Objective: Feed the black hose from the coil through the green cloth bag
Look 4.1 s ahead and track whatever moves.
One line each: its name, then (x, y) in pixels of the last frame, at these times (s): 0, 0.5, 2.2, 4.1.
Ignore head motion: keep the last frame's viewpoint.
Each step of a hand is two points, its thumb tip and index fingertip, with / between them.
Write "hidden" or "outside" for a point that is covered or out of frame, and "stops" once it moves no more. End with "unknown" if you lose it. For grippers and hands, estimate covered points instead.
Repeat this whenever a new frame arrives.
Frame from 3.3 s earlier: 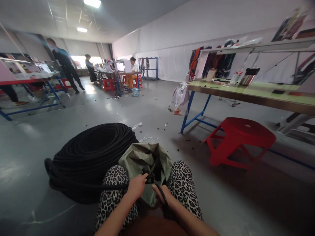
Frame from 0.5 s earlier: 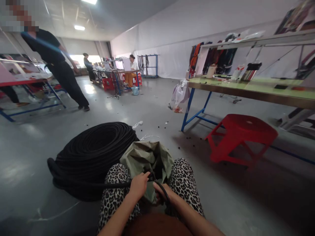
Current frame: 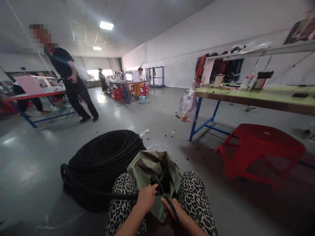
black loop-handled scissors: (166, 197) hidden (174, 195) hidden
left hand: (154, 192)/(158, 186) (154, 191)/(158, 187) (158, 201)/(162, 195) (149, 189)/(151, 185)

